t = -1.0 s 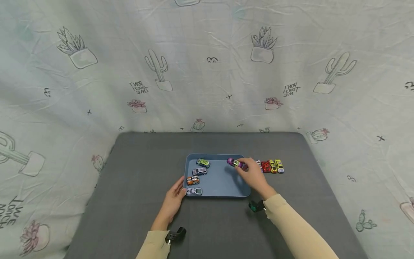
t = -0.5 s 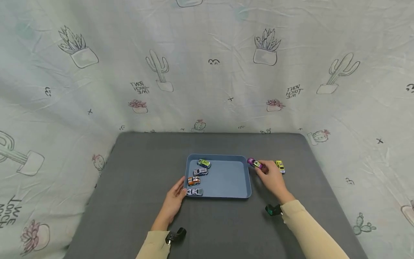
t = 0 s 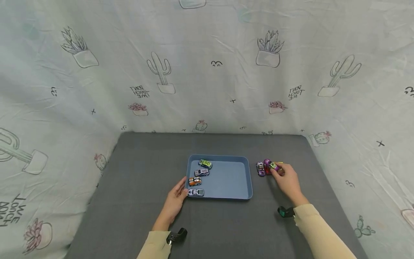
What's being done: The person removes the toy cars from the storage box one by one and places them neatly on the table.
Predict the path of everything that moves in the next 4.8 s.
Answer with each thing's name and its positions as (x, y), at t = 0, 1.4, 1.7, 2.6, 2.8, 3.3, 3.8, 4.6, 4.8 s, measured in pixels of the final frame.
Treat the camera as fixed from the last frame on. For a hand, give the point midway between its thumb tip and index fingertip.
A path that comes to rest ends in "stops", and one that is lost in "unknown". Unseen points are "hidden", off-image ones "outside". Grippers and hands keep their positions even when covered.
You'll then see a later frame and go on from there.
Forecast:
purple toy car with green roof: (273, 166) (292, 167) stops
right hand: (273, 168) (293, 169) (293, 169) (293, 163) (284, 158) (241, 161) (213, 169) (205, 173) (204, 173)

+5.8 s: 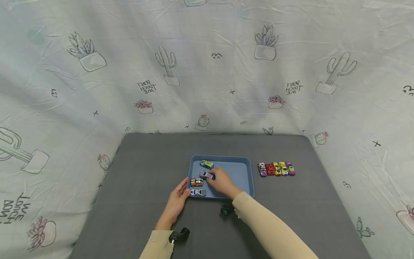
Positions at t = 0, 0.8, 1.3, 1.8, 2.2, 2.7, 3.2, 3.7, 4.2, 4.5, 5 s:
silver toy car with dark windows: (207, 176) (258, 163) (267, 172) (270, 180) (269, 183) stops
right hand: (206, 177) (256, 166) (267, 175) (270, 183) (269, 186) (268, 186) (270, 183) (259, 172) (231, 167) (215, 169) (205, 166)

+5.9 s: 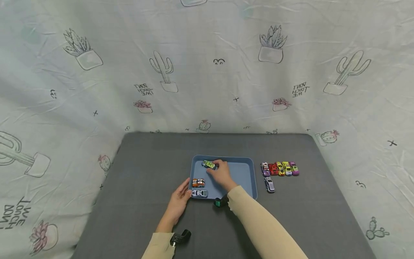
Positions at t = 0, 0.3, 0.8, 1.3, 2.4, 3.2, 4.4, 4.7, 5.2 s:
lime green toy car: (209, 165) (209, 165) (212, 168) (227, 163) (268, 166) (284, 176) (283, 180) stops
right hand: (208, 167) (208, 168) (210, 171) (226, 167) (267, 169) (284, 180) (284, 183) (283, 183) (287, 179)

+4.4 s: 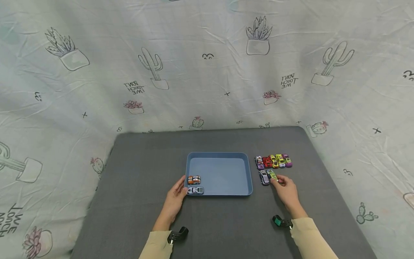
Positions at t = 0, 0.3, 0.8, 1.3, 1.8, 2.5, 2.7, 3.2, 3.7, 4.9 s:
white and blue toy car: (196, 191) (196, 191) (196, 191) (196, 191) (196, 191) (196, 191) (194, 192) (195, 192) (195, 191) (207, 186)
right hand: (274, 178) (273, 178) (276, 175) (258, 165) (222, 171) (196, 188) (195, 189) (195, 193) (195, 194) (207, 190)

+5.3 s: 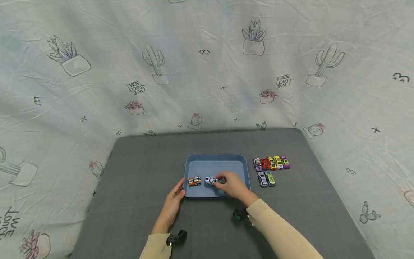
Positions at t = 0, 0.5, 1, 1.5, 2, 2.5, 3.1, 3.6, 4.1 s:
white and blue toy car: (212, 181) (227, 173) (246, 170) (263, 169) (276, 176) stops
right hand: (212, 184) (227, 176) (247, 174) (266, 173) (278, 179) (281, 182) (280, 178) (256, 162) (227, 163)

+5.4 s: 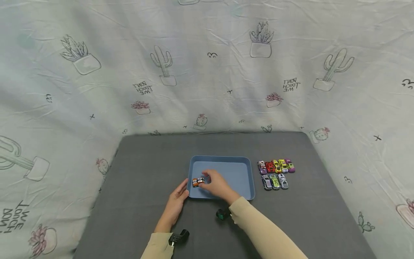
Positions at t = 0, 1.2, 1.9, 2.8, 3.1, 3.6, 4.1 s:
orange and white toy car: (199, 181) (198, 182) (209, 176) (234, 171) (237, 170) (249, 170) (264, 170)
right hand: (198, 180) (194, 184) (206, 179) (232, 174) (235, 174) (246, 174) (264, 173)

